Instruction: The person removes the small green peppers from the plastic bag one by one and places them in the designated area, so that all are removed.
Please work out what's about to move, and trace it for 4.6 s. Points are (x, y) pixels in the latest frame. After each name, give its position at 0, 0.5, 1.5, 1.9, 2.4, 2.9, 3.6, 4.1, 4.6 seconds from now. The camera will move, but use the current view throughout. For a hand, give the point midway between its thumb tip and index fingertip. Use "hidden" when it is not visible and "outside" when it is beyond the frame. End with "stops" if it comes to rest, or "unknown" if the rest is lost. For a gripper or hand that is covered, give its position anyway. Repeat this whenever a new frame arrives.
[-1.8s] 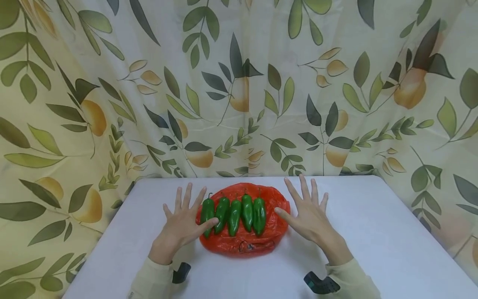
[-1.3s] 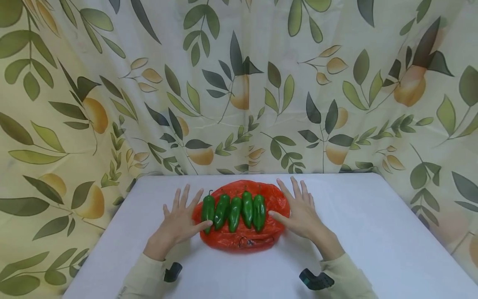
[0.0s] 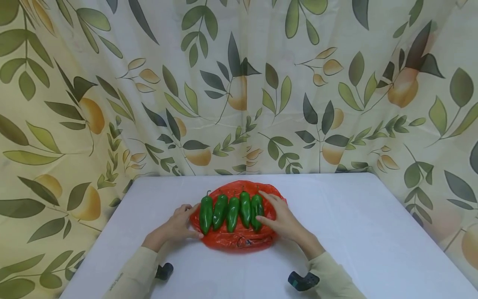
small green pepper: (257, 212) (256, 213) (256, 212) (258, 213) (264, 205) (289, 194) (294, 205) stops
right hand: (266, 204) (263, 209) (262, 216) (261, 215) (268, 207) (294, 196) (298, 207) (300, 202) (301, 192)

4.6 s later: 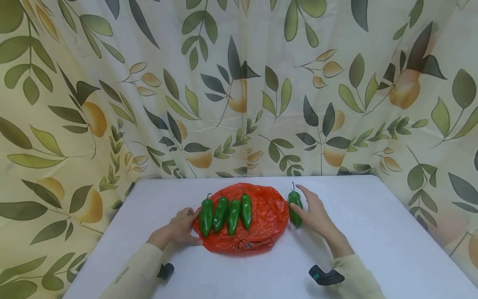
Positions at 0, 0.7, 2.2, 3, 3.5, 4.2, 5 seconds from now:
small green pepper: (246, 211) (246, 211) (253, 206) (269, 202) (291, 202) (311, 201) (312, 206)
right hand: (302, 194) (259, 212) (257, 211) (275, 200) (294, 202) (316, 199) (316, 204)

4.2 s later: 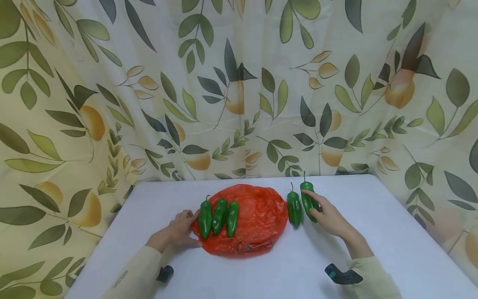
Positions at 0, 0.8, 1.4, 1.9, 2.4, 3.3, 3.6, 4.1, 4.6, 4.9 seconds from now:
right hand: (314, 199) (315, 204) (313, 208) (313, 206) (313, 204) (318, 200) (312, 196) (291, 198) (257, 207) (247, 216)

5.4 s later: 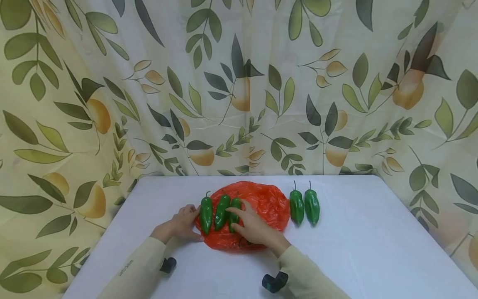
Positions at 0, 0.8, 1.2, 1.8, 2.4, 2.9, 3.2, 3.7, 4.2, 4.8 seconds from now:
small green pepper: (234, 214) (237, 213) (244, 214) (262, 207) (286, 201) (306, 194) (310, 193) (322, 195) (330, 205) (329, 210)
right hand: (237, 218) (237, 217) (244, 216) (267, 210) (288, 203) (307, 195) (312, 195) (325, 196) (333, 203) (334, 204)

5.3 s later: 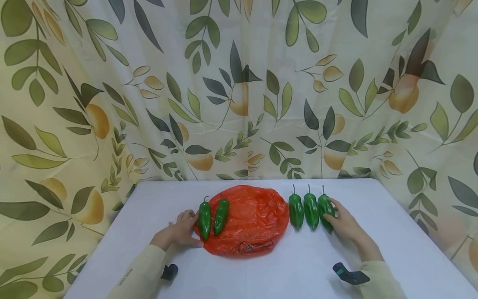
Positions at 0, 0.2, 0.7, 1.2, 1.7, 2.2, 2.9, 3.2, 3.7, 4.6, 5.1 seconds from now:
small green pepper: (221, 216) (221, 216) (221, 216) (221, 216) (221, 216) (221, 216) (221, 216) (221, 216) (220, 215) (232, 214) (232, 213)
right hand: (335, 205) (336, 204) (331, 198) (310, 201) (290, 210) (269, 217) (237, 222) (228, 220) (219, 220) (235, 214) (236, 211)

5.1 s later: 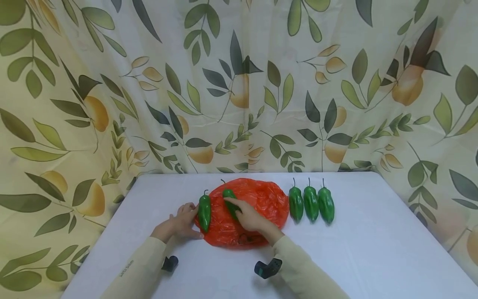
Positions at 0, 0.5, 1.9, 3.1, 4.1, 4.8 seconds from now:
small green pepper: (232, 206) (244, 206) (286, 205) (329, 193) (343, 197) (347, 207)
right hand: (237, 204) (248, 204) (291, 204) (334, 192) (348, 195) (351, 203)

